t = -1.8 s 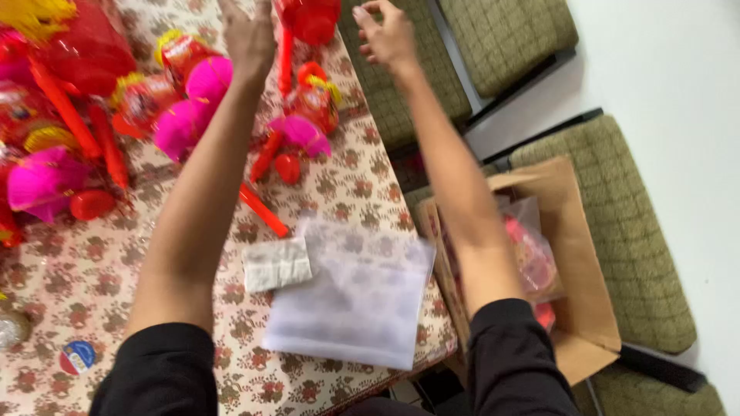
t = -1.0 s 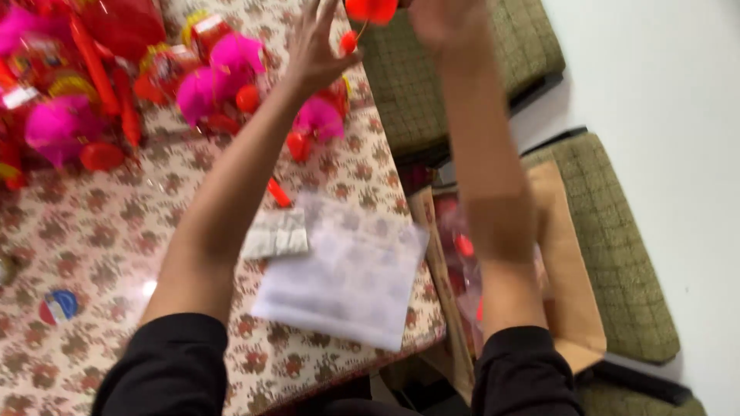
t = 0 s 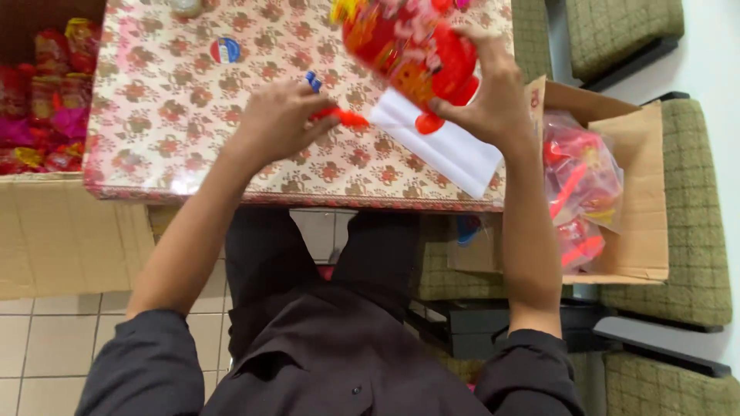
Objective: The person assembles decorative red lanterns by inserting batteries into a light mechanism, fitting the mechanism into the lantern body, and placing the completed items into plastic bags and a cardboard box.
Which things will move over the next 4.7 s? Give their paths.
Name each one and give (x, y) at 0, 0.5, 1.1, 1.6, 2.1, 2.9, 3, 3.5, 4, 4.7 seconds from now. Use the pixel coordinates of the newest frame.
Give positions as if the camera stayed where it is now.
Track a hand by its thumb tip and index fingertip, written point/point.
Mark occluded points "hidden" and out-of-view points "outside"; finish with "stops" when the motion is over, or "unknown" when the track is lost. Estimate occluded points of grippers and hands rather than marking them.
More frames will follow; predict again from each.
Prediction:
red lantern with yellow tassel: (407, 49) (384, 36) (384, 26) stops
orange-red handle tube: (327, 113) (331, 104) (333, 97) (335, 104) (339, 114) (326, 100) (326, 101) (326, 94) (330, 98) (327, 101)
orange-red handle cap on wire: (356, 120) (361, 104) (357, 94) (356, 95) (359, 104) (362, 95) stops
left hand: (336, 121)/(335, 114) (342, 105)/(340, 101) (346, 101)/(336, 84) (339, 104)/(335, 90) (341, 108)/(337, 98) (327, 101)/(326, 84) (328, 102)/(325, 88) (334, 101)/(326, 75) (329, 89)/(331, 86) (332, 101)/(327, 86)
right hand: (431, 104)/(457, 34) (411, 73)/(415, 7) (350, 104)/(351, 82) (346, 101)/(352, 90) (352, 110)/(357, 96) (355, 102)/(360, 86) stops

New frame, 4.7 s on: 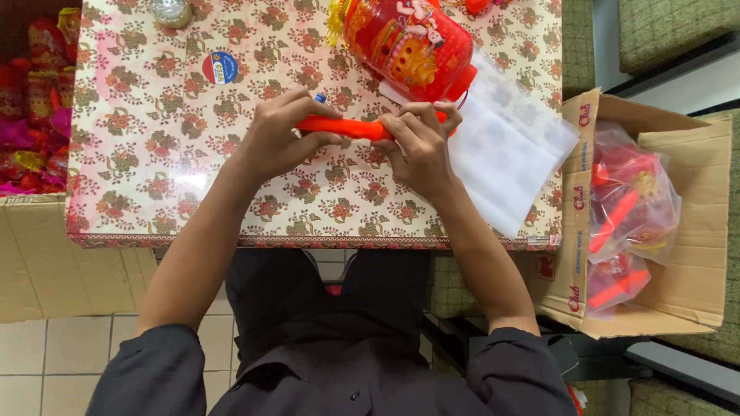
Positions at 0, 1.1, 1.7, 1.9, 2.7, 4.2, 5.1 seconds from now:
orange-red handle tube: (335, 126) (334, 132) (338, 123) (339, 133) (270, 68) (320, 101) (268, 62)
orange-red handle cap on wire: (380, 131) (373, 135) (380, 125) (372, 134) (367, 134) (357, 137) hidden
blue and white battery: (317, 104) (317, 104) (317, 104) (317, 104) (317, 104) (351, 81) hidden
left hand: (341, 137)/(336, 117) (327, 106)/(307, 149) (340, 126)/(333, 120) (336, 137)/(311, 146) (268, 66)/(286, 56) (327, 110)/(336, 89) (267, 64)/(285, 44)
right hand: (369, 139)/(377, 119) (364, 142)/(374, 123) (373, 134)/(382, 115) (365, 137)/(372, 121) (361, 140)/(367, 122) (357, 86)/(375, 93) (319, 108)/(323, 94)

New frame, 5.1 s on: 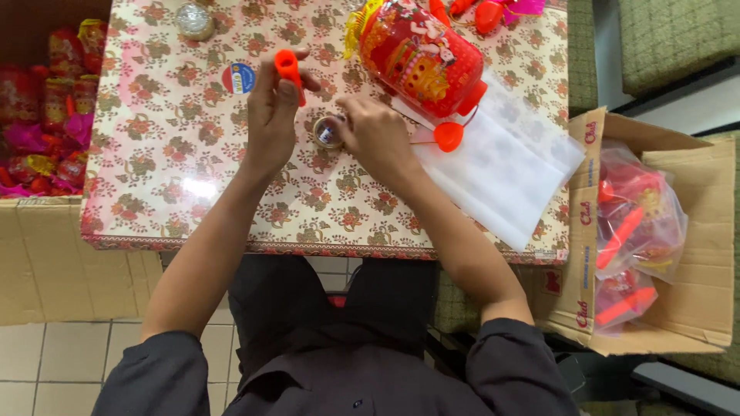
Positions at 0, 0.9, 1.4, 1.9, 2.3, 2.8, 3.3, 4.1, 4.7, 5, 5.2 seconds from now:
orange-red handle tube: (290, 76) (342, 114) (281, 55) (330, 109) (334, 121) (334, 126) (333, 122) (323, 105) (327, 108) stops
orange-red handle cap on wire: hidden hidden (372, 139) (371, 117) (374, 115) (370, 122) (369, 116) (374, 106) (376, 107) stops
blue and white battery: (327, 134) (349, 111) (281, 38) (356, 100) hidden hidden hidden hidden hidden hidden hidden
left hand: (290, 78)/(306, 60) (347, 124)/(358, 99) (287, 70)/(298, 61) (346, 121)/(344, 96) (346, 132)/(345, 116) (344, 132)/(347, 122) (320, 106)/(334, 90) (316, 100)/(292, 39) (317, 101)/(313, 56) (319, 102)/(320, 61) (302, 83)/(315, 67)
right hand: (333, 121)/(338, 108) (341, 120)/(347, 111) (370, 128)/(369, 105) (369, 133)/(371, 114) (369, 125)/(370, 111) (364, 131)/(365, 121) (367, 124)/(367, 111) (375, 113)/(373, 100) (377, 114)/(379, 103) (378, 115)/(381, 104) (373, 122)/(377, 111)

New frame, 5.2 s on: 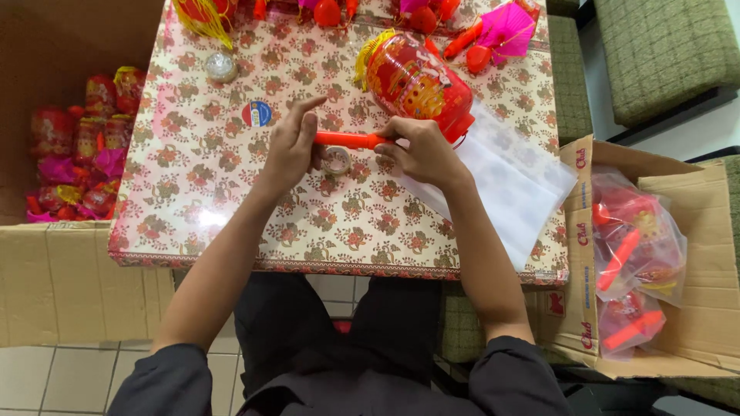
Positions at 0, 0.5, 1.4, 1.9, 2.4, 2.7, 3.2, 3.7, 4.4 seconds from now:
orange-red handle tube: (338, 139) (340, 135) (341, 138) (340, 138) (346, 141) (348, 140) (359, 148) stops
left hand: (313, 116)/(325, 103) (308, 118)/(320, 92) (312, 115)/(327, 99) (338, 137)/(340, 128) (337, 142)/(348, 140) (341, 139)/(345, 130) (354, 157)/(363, 146) stops
right hand: (376, 150)/(380, 140) (375, 146)/(384, 136) (377, 142)/(385, 134) (376, 146)/(385, 139) (374, 149)/(384, 139) (376, 147)/(386, 138) (373, 147)/(374, 132) (385, 143)/(384, 126) (443, 92)/(451, 72)

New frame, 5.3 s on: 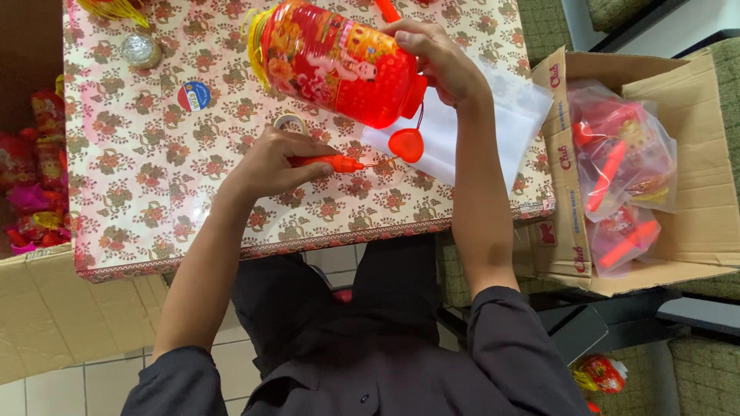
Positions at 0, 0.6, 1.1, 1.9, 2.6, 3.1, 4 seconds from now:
red lantern with yellow tassel: (341, 64) (350, 53) (351, 52) (334, 60) (297, 13) stops
orange-red handle tube: (320, 163) (321, 159) (327, 153) (323, 153) (296, 117) stops
orange-red handle cap on wire: (350, 165) (351, 158) (358, 149) (355, 151) (323, 113) (315, 112) (309, 113)
left hand: (333, 171)/(337, 155) (332, 163)/(340, 148) (329, 159)/(339, 144) (332, 156)/(339, 142) (314, 125)/(299, 107) (307, 127)/(299, 103) (294, 119)/(291, 133)
right hand: (397, 38)/(376, 40) (422, 13)/(397, 25) (423, 13)/(398, 24) (388, 45)/(373, 26) (309, 122)/(309, 99) (308, 117)/(311, 107) (302, 117)/(311, 101)

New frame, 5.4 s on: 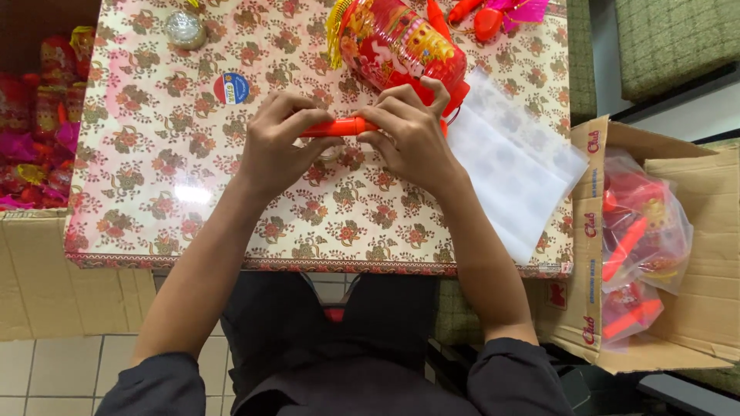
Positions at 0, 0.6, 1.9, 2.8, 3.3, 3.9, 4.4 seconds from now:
orange-red handle tube: (330, 128) (327, 137) (312, 117) (329, 130) (282, 89) (298, 106) (309, 82)
orange-red handle cap on wire: (364, 125) (360, 131) (377, 116) (364, 128) (358, 134) hidden hidden
blue and white battery: hidden hidden (325, 98) (352, 127) (350, 130) (331, 150) (331, 150)
left hand: (342, 134)/(333, 115) (349, 155)/(329, 131) (296, 101)/(331, 115) (346, 132)/(348, 122) (290, 87)/(297, 87) (335, 113)/(320, 100) (314, 111)/(323, 114)
right hand: (355, 135)/(361, 117) (356, 134)/(355, 122) (365, 118)/(372, 108) (349, 127)/(351, 122) (364, 126)/(361, 123) (357, 115)/(341, 108) (349, 125)/(334, 119)

